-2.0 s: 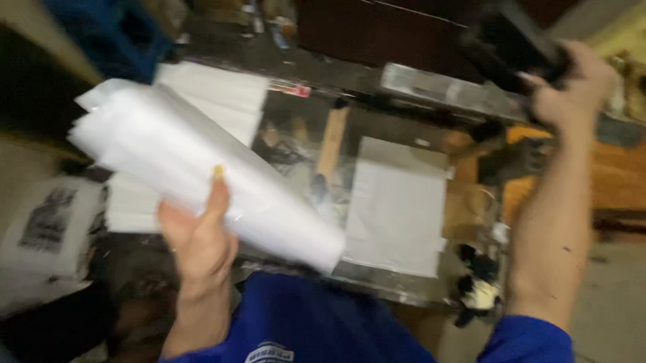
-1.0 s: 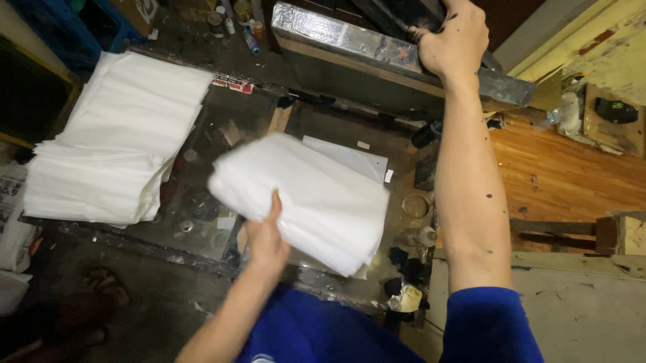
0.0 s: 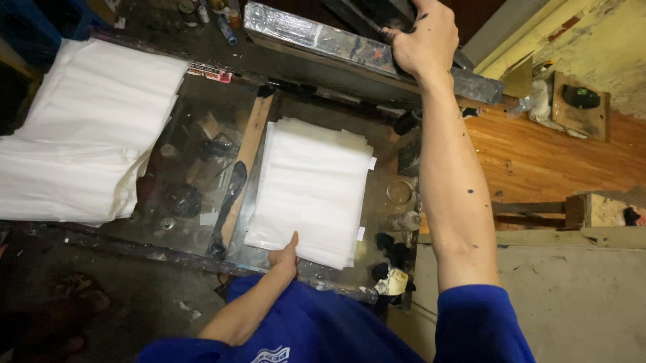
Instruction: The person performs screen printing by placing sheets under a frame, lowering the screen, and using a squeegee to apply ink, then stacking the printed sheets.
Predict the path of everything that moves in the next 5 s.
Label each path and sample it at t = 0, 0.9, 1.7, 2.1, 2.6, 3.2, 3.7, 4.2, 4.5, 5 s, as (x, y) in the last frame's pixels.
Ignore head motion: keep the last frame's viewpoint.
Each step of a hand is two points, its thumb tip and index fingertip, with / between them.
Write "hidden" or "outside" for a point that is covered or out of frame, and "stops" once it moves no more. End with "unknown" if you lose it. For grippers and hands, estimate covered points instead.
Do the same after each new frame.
small stack of white sheets: (310, 194) (319, 194) (315, 194) (316, 193) (316, 195) (261, 193) (253, 197) (244, 201) (248, 188) (215, 158)
metal screen printing frame: (368, 61) (375, 63) (381, 60) (383, 60) (385, 61) (404, 68) (380, 70) (383, 65) (387, 67) (389, 65)
black squeegee: (389, 18) (389, 12) (391, 12) (394, 13) (395, 9) (411, 23) (389, 19) (385, 7) (391, 11) (394, 8)
left hand: (297, 232)/(286, 247) (305, 174)/(285, 154) (276, 222)/(255, 221) (276, 225)/(260, 207) (282, 231)/(262, 256) (216, 219)/(183, 246) (220, 226)/(193, 237) (199, 223)/(188, 251) (205, 216)/(196, 216) (206, 229)/(196, 234)
right hand: (385, 29)/outside (391, 35)/(403, 7) (392, 29)/outside (392, 30)/(404, 2) (395, 28)/outside (406, 21)/(432, 10) (391, 30)/outside (390, 31)/outside (394, 30)/(406, 0) (398, 25)/outside

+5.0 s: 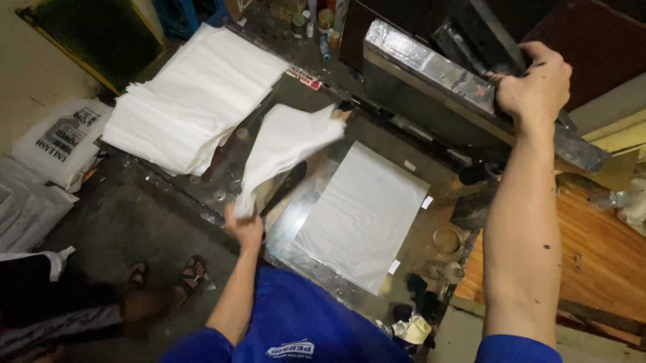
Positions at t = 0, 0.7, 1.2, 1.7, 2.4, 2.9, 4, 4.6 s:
small stack of white sheets: (283, 146) (326, 206) (366, 193) (352, 209) (360, 212) (366, 215) (360, 215) (356, 217)
metal screen printing frame: (472, 106) (464, 105) (457, 99) (454, 99) (454, 100) (456, 100) (459, 98) (457, 88)
black squeegee: (495, 55) (499, 68) (494, 68) (487, 74) (488, 70) (485, 67) (492, 70) (494, 60)
left hand: (254, 205)/(244, 205) (350, 160)/(360, 161) (360, 240)/(373, 237) (353, 266)/(355, 263) (349, 197)/(323, 182) (360, 179)/(339, 158) (411, 245)/(422, 228) (411, 229)/(417, 212)
right hand: (493, 72)/(515, 48) (484, 77)/(511, 55) (484, 70)/(512, 66) (492, 76)/(511, 58) (489, 84)/(503, 53) (481, 81)/(500, 57) (489, 83)/(506, 58) (492, 75)/(507, 51)

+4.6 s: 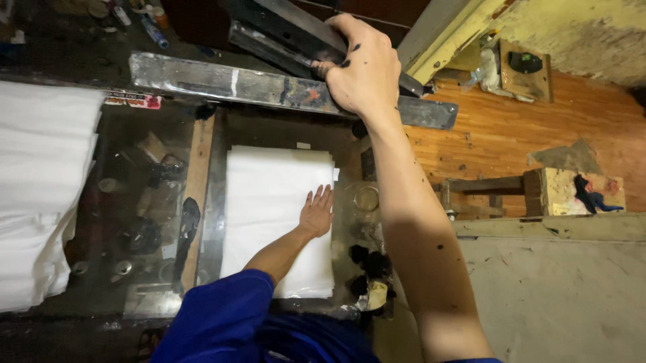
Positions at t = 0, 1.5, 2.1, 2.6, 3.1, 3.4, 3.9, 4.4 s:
metal screen printing frame: (293, 91) (297, 90) (304, 100) (290, 173) (275, 193) (284, 183) (270, 189) (275, 179)
black squeegee: (315, 45) (317, 48) (325, 58) (307, 122) (296, 161) (296, 127) (292, 230) (286, 139)
left hand: (333, 212)/(331, 191) (260, 172)/(231, 173) (232, 233)/(202, 234) (217, 252)/(208, 242) (239, 280)/(218, 264) (241, 281)/(222, 264) (232, 282)/(209, 280) (232, 274)/(210, 268)
right hand: (322, 64)/(324, 29) (319, 65)/(326, 26) (325, 68)/(339, 43) (314, 149)/(328, 124) (300, 167)/(297, 150) (300, 140)/(297, 120) (293, 245)/(292, 221) (299, 159)/(291, 137)

